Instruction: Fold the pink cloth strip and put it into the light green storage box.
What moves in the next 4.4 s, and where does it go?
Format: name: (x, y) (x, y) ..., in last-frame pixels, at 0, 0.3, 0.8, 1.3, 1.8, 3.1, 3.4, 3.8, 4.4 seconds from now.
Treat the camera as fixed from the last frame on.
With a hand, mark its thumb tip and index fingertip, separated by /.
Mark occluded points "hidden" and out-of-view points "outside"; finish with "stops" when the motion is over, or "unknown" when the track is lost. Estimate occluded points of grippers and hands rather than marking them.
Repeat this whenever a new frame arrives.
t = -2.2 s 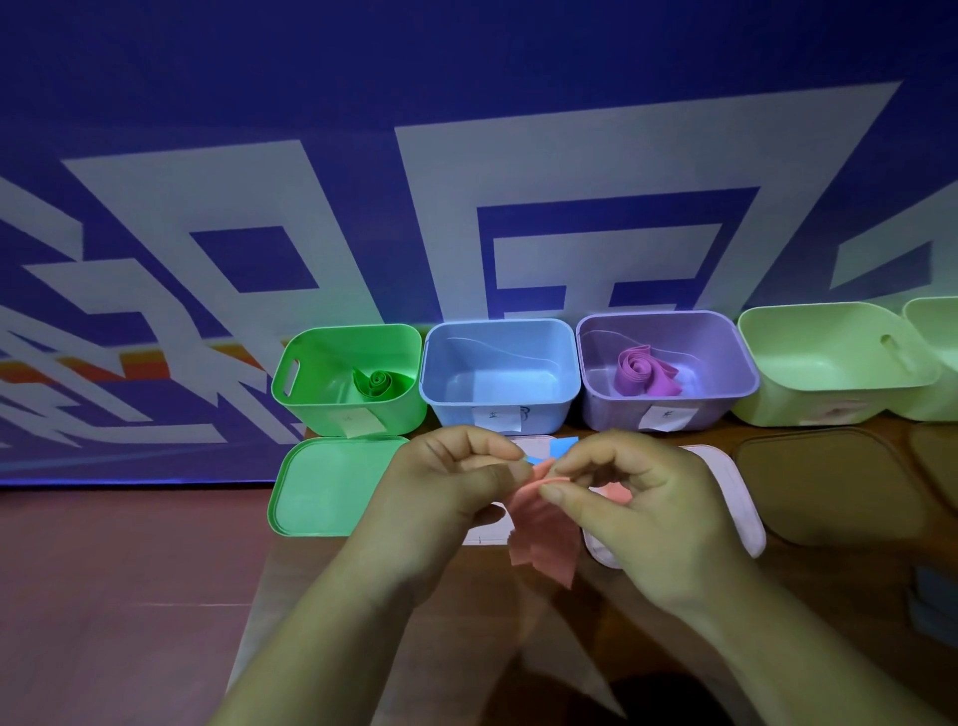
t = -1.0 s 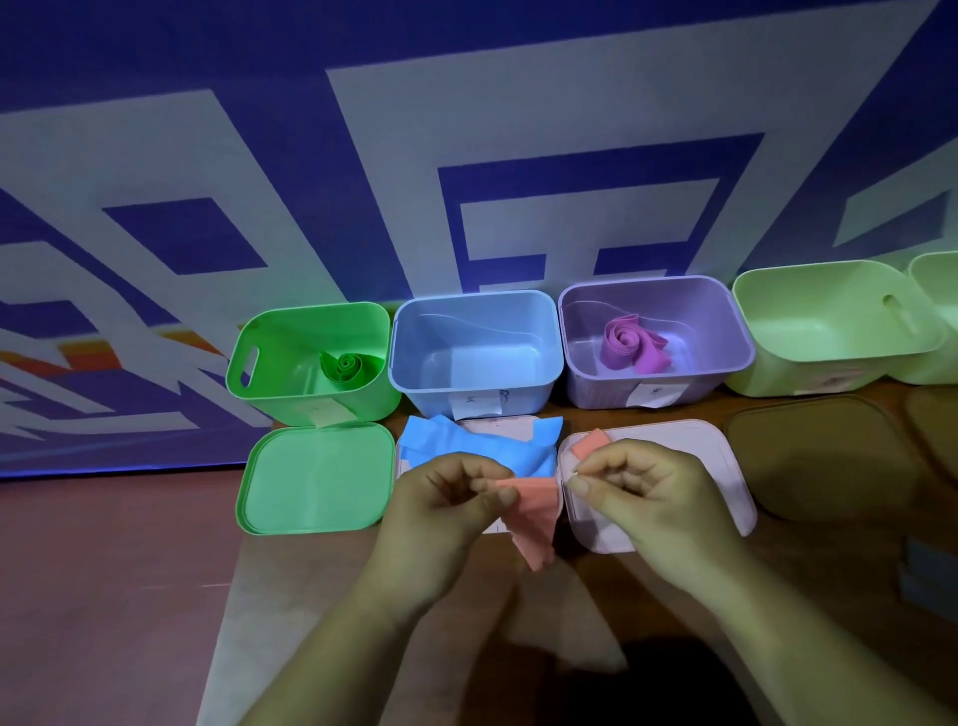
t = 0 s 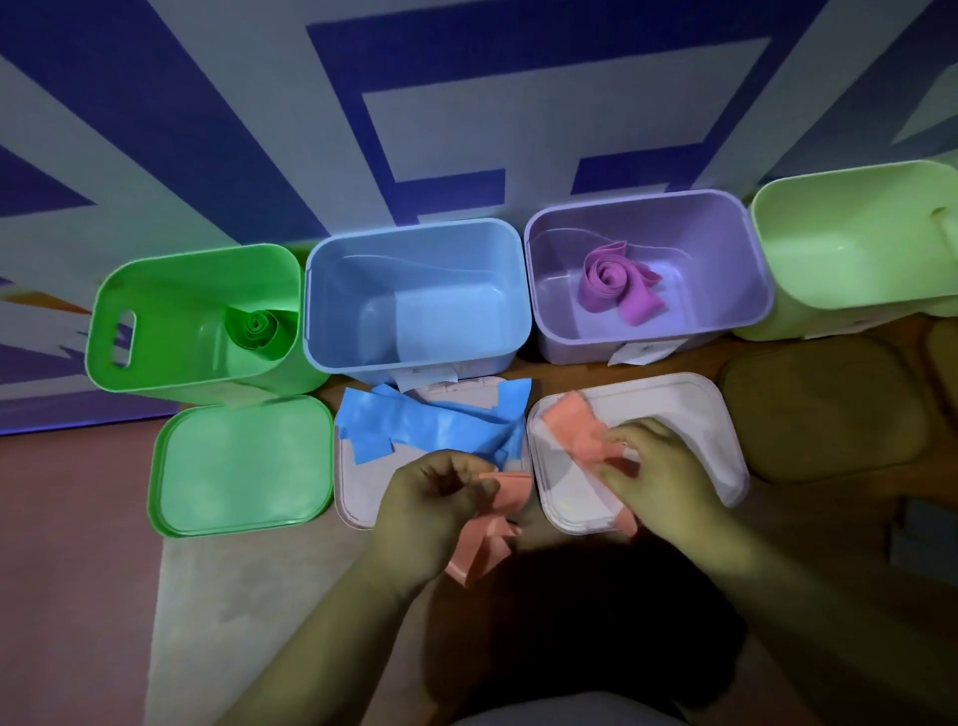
pink cloth strip: (491, 524) (515, 542) (520, 624) outside outside outside outside outside outside
pink cloth strip: (590, 446) (600, 459) (621, 525) outside hidden hidden hidden hidden hidden
left hand: (489, 487)/(490, 483) (515, 515)/(519, 517) (503, 590)/(502, 583) outside outside outside outside outside outside
right hand: (592, 472)/(602, 446) (633, 526)/(634, 504) (639, 513)/(616, 493) (536, 697)/(509, 677) outside outside outside outside outside

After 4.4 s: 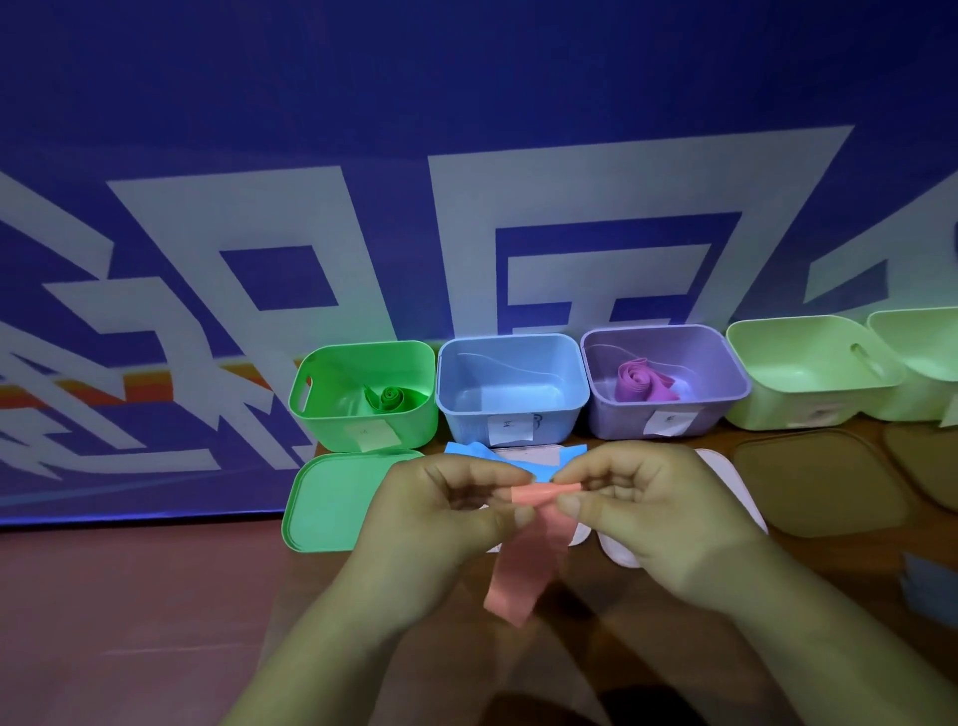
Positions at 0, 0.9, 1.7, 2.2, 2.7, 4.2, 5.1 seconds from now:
pink cloth strip: (530, 546) (745, 534) (728, 523) (704, 501) (709, 495) (743, 525) (738, 508)
left hand: (539, 518)/(537, 474) (719, 493)/(718, 465) (704, 468)/(710, 449) (686, 472)/(689, 440) (691, 468)/(693, 439) (734, 485)/(734, 449) (713, 472)/(731, 444)
right hand: (558, 504)/(553, 486) (740, 486)/(738, 479) (722, 481)/(720, 456) (703, 460)/(701, 452) (703, 457)/(699, 453) (742, 476)/(739, 450) (735, 481)/(741, 445)

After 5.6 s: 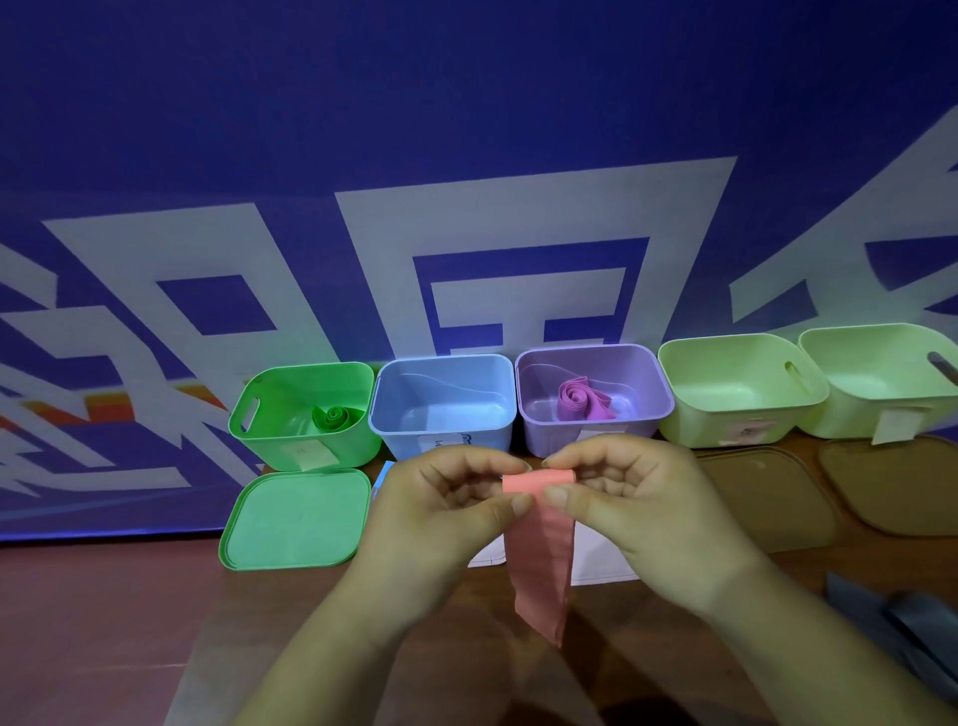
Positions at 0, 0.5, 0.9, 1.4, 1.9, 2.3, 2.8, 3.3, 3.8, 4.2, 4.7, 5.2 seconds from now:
pink cloth strip: (539, 545) (541, 526) (533, 544) (539, 528) (540, 530) (533, 524) (533, 520) (531, 532) (525, 522) (529, 520) (528, 526) (529, 515)
left hand: (526, 505)/(528, 474) (520, 505)/(521, 474) (520, 496)/(521, 467) (526, 499)/(526, 464) (526, 496)/(528, 463) (519, 490)/(522, 457) (521, 498)/(520, 457) (526, 496)/(526, 457) (521, 488)/(525, 452) stops
right hand: (548, 501)/(547, 469) (547, 488)/(544, 470) (541, 505)/(543, 470) (544, 497)/(549, 466) (555, 485)/(546, 464) (542, 504)/(542, 457) (544, 494)/(545, 461) (550, 489)/(545, 460) (546, 501)/(546, 459) (546, 490)/(545, 451) (555, 480)/(541, 450) (545, 495)/(545, 444)

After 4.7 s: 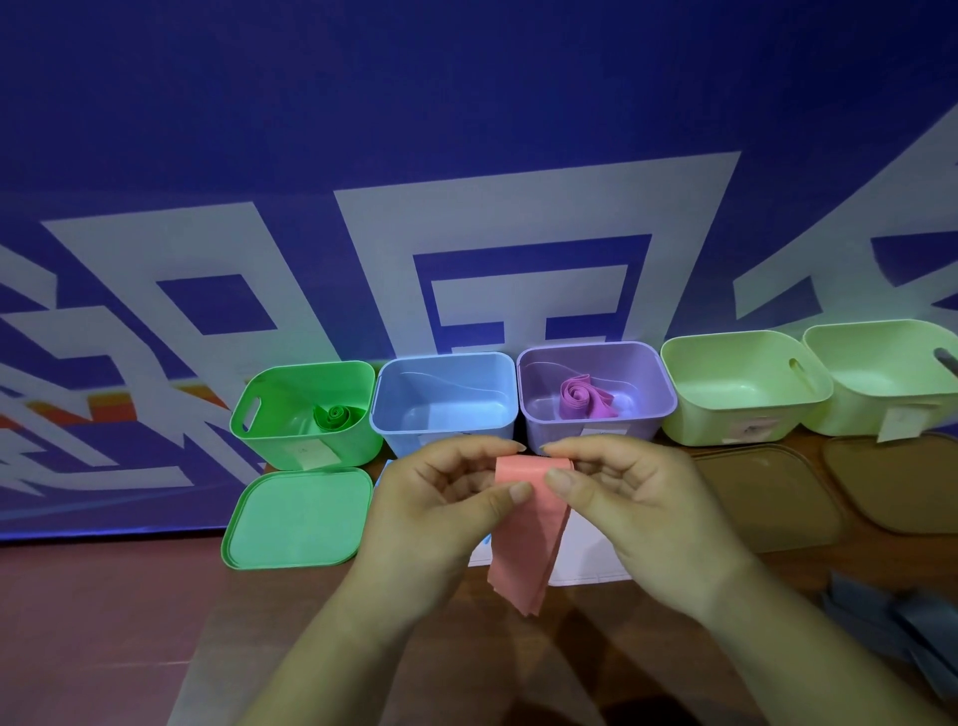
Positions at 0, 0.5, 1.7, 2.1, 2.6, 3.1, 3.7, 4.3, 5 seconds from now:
pink cloth strip: (528, 528) (530, 517) (523, 507) (531, 496) (528, 508) (531, 517) (537, 523) (535, 510) (537, 489)
right hand: (556, 482)/(542, 452) (546, 497)/(546, 446) (542, 499)/(544, 445) (545, 481)/(545, 448) (548, 483)/(544, 444) (541, 493)/(546, 441) (558, 479)/(547, 450) (546, 494)/(547, 438) (557, 479)/(548, 448)

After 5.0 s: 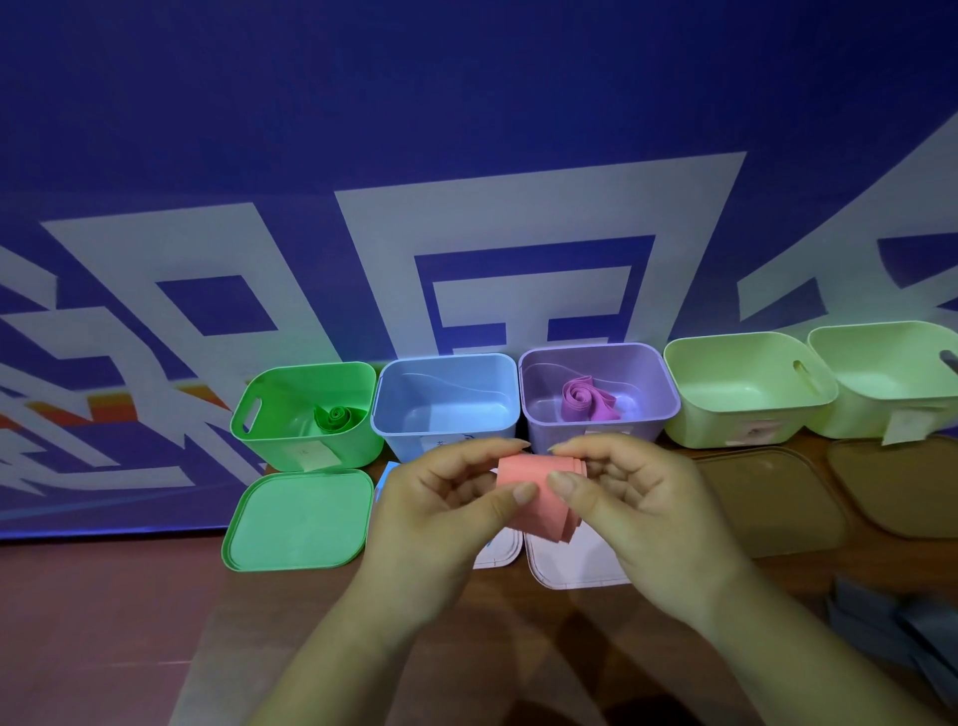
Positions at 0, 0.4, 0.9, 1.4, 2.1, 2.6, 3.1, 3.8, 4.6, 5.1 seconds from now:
pink cloth strip: (540, 497) (530, 502) (537, 499) (538, 502) (533, 503) (540, 506) (535, 497) (545, 500) (563, 492) (616, 475)
left hand: (529, 495)/(526, 449) (518, 471)/(521, 434) (529, 494)/(521, 423) (529, 497)/(523, 443) (526, 489)/(520, 433) (536, 502)/(528, 442) (522, 477)/(527, 436) (539, 499)/(537, 460) (552, 483)/(558, 447) (629, 462)/(629, 435)
right hand: (561, 487)/(552, 455) (540, 506)/(545, 446) (555, 488)/(550, 452) (549, 479)/(546, 453) (544, 495)/(551, 451) (556, 473)/(551, 451) (549, 498)/(549, 457) (552, 474)/(554, 452) (588, 469)/(571, 450) (650, 454)/(644, 442)

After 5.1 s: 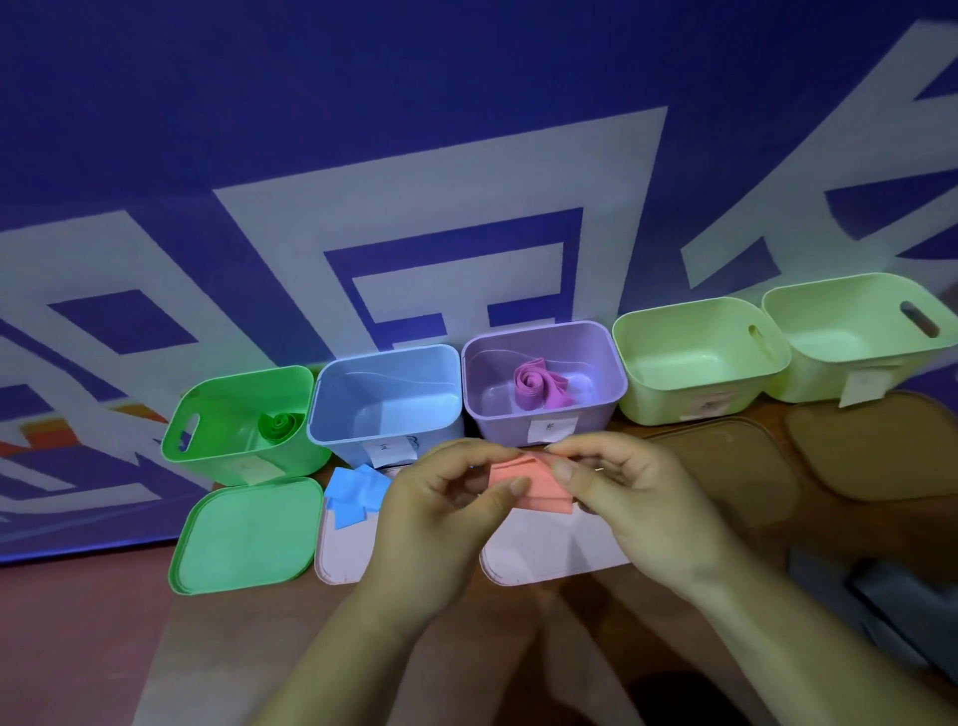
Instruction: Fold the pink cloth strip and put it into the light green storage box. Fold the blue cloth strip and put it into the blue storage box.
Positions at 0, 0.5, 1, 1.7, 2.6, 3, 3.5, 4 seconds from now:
pink cloth strip: (533, 484) (637, 375) (670, 379) (661, 374) (666, 383) (666, 383) (666, 383) hidden
blue cloth strip: (361, 493) (361, 493) (361, 493) (361, 493) (361, 493) (361, 493) (361, 493) (385, 503)
left hand: (525, 481)/(520, 453) (649, 357)/(656, 346) (685, 362)/(684, 365) (681, 364)/(673, 351) (433, 578)/(414, 540) (348, 571)/(341, 535) (338, 495)/(328, 480) (319, 504)/(319, 484)
right hand: (553, 467)/(547, 453) (690, 380)/(690, 358) (714, 372)/(722, 373) (730, 401)/(733, 377) (513, 529)/(509, 488) (409, 529)/(413, 496) (370, 514)/(381, 497) (385, 509)/(385, 492)

